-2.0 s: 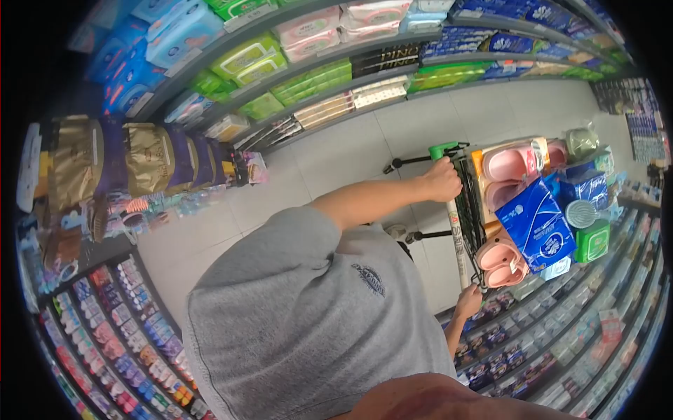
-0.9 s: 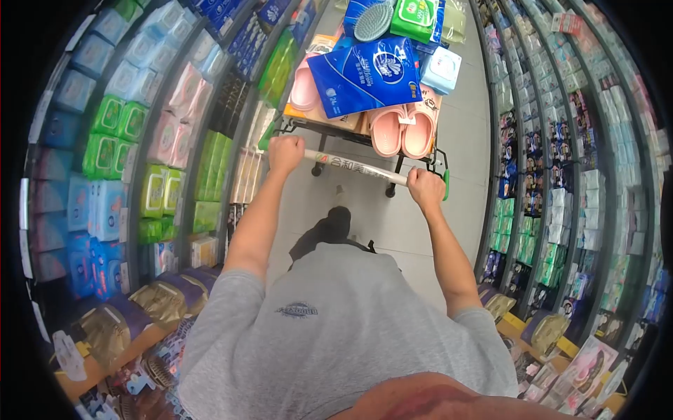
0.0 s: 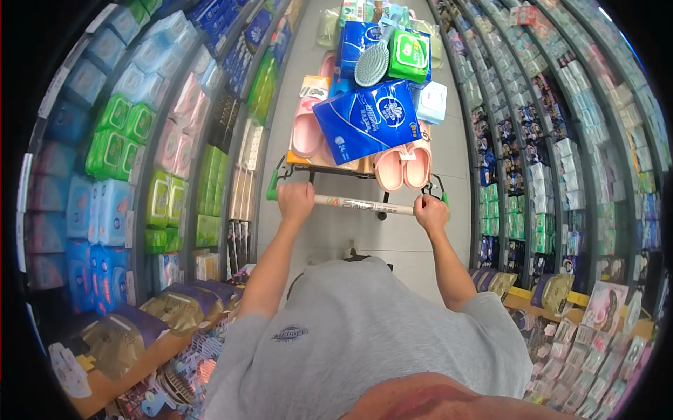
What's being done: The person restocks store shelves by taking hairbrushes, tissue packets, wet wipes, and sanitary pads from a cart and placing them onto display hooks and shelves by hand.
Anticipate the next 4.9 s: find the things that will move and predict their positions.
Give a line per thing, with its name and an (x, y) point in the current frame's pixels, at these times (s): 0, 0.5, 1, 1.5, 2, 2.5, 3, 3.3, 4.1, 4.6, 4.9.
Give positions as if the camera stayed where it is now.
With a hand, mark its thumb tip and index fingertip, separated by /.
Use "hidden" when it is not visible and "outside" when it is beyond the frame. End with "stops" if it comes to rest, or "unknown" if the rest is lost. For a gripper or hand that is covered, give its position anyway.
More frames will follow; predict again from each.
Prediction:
shopping cart with green-ended handle: (360, 172) (366, 183) (350, 193) stops
light blue hairbrush: (377, 55) (377, 55) (377, 55) (380, 63) (363, 37) (312, 180) (247, 407) outside outside outside (240, 417)
left hand: (310, 185)/(306, 192) (311, 198)/(307, 206) (316, 100)/(314, 99) (371, 82)/(355, 86) (346, 74)/(334, 74) (306, 272)/(291, 235) (287, 418)/(265, 399) outside outside outside (276, 415)/(259, 416)
right hand: (421, 196)/(424, 205) (423, 208)/(426, 214) (463, 71)/(461, 79) (393, 26)/(402, 32) outside (352, 40)/(319, 27) outside/(200, 404) outside outside outside outside

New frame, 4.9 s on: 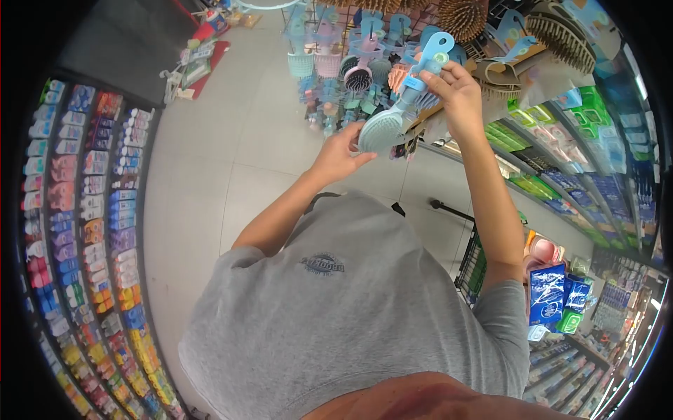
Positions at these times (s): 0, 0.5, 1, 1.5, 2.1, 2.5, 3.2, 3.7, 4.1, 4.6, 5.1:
light blue hairbrush: (402, 107) (374, 130) (389, 124) (382, 102) (381, 107) (379, 100) (380, 93) (384, 82) (383, 85) (378, 79) (378, 79)
left hand: (373, 156)/(369, 126) (356, 172)/(351, 142) (375, 158)/(371, 136) (375, 135)/(369, 113) (371, 138)/(364, 115) (371, 132)/(364, 110) (374, 124)/(365, 103) (380, 106)/(370, 89) (382, 100)/(366, 87) (377, 106)/(361, 91) (353, 137)/(351, 130)
right hand: (425, 73)/(427, 62) (392, 106)/(397, 96) (404, 102)/(410, 91) (392, 73)/(398, 64) (393, 82)/(401, 70) (391, 71)/(399, 62) (392, 61)/(400, 52) (395, 55)/(413, 49) (397, 55)/(414, 54) (387, 92)/(400, 75) (390, 149)/(397, 141)

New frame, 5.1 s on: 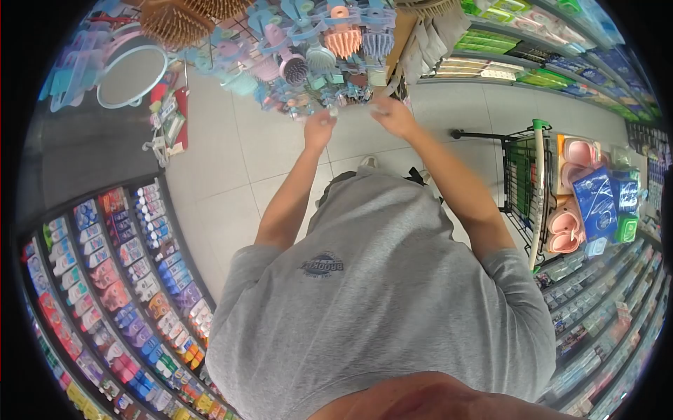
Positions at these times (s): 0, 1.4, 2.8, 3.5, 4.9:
green wet wipes pack: (626, 229) (626, 229) (624, 222) (633, 195) (592, 23)
left hand: (331, 119)/(326, 113) (539, 159)/(537, 155) (623, 223)/(624, 216) (647, 188)/(644, 196) unknown
right hand: (371, 114)/(374, 102) (601, 240)/(601, 237) (637, 241)/(637, 236) (643, 231)/(647, 222) unknown

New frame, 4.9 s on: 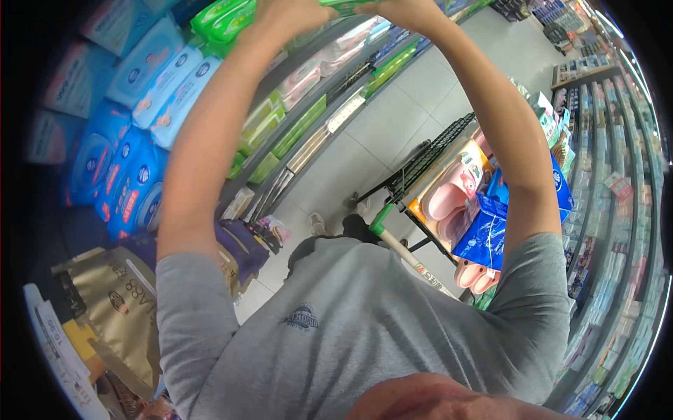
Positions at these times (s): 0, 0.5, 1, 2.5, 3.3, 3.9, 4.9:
shopping cart with green-ended handle: (436, 205) (436, 205) (436, 205) (457, 225) (450, 229) (451, 228) (459, 224)
green wet wipes pack: (347, 5) hidden hidden outside stops

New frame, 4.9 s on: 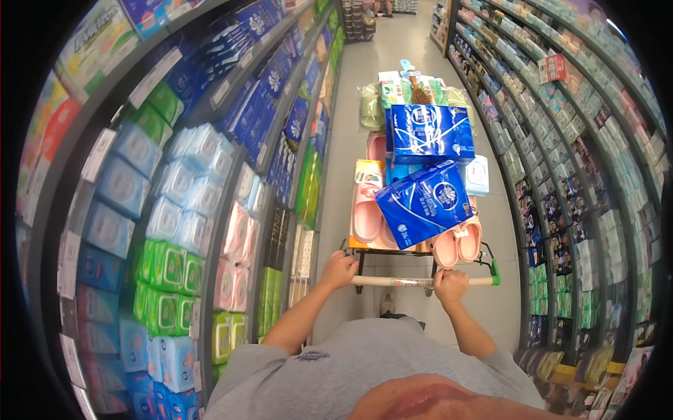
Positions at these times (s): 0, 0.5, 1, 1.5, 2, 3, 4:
shopping cart with green-ended handle: (412, 252) (415, 245) (414, 242) (411, 241) (413, 234) (411, 237) (384, 217)
left hand: (356, 263)/(352, 264) (359, 256)/(354, 257) (358, 253)/(355, 255) (361, 254)/(358, 255) (368, 248)/(365, 249) (364, 252)/(361, 256) (407, 227)/(396, 214)
right hand: (443, 270)/(444, 279) (437, 264)/(440, 272) (436, 261)/(440, 267) (438, 257)/(441, 263) (445, 245)/(449, 249) (438, 248)/(443, 252) (448, 186)/(449, 173)

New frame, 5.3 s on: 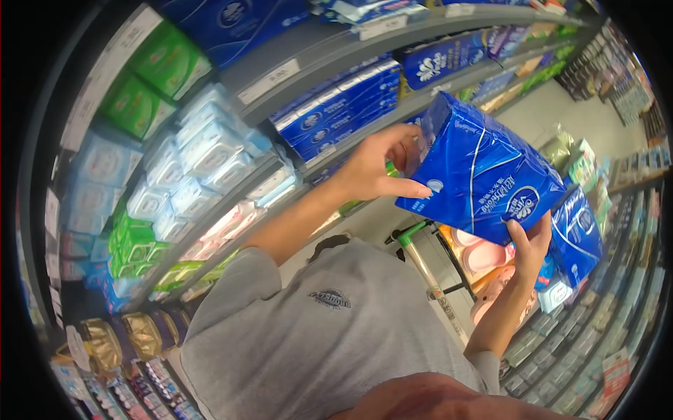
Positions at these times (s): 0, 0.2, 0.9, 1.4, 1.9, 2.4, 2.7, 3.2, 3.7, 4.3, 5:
blue Vinda tissue pack: (482, 173) (443, 93) (274, 20) (276, 32) (265, 30) (264, 29) (290, 22) stops
blue Vinda tissue pack: (576, 233) (576, 233) (576, 233) (576, 233) (576, 233) (576, 233) (576, 233) (578, 231) (572, 234) (578, 229) (535, 49)
left hand: (423, 197)/(426, 140) (364, 158)/(349, 73) (230, 85)/(196, 47) (236, 81)/(214, 58) (240, 82)/(205, 54) (237, 78)/(209, 57) (336, 71)/(338, 50) (523, 189)/(532, 174) (559, 227)/(555, 213) (559, 206)/(558, 205) (504, 72)/(472, 6)
right hand: (512, 221)/(533, 190) (487, 153)/(511, 112) (339, 14)/outside (325, 11)/outside (303, 30)/outside (307, 39)/(320, 7) (401, 80)/(407, 53) (598, 232)/(604, 232) (577, 263)/(578, 271) (584, 263)/(588, 266) (547, 107)/(585, 93)

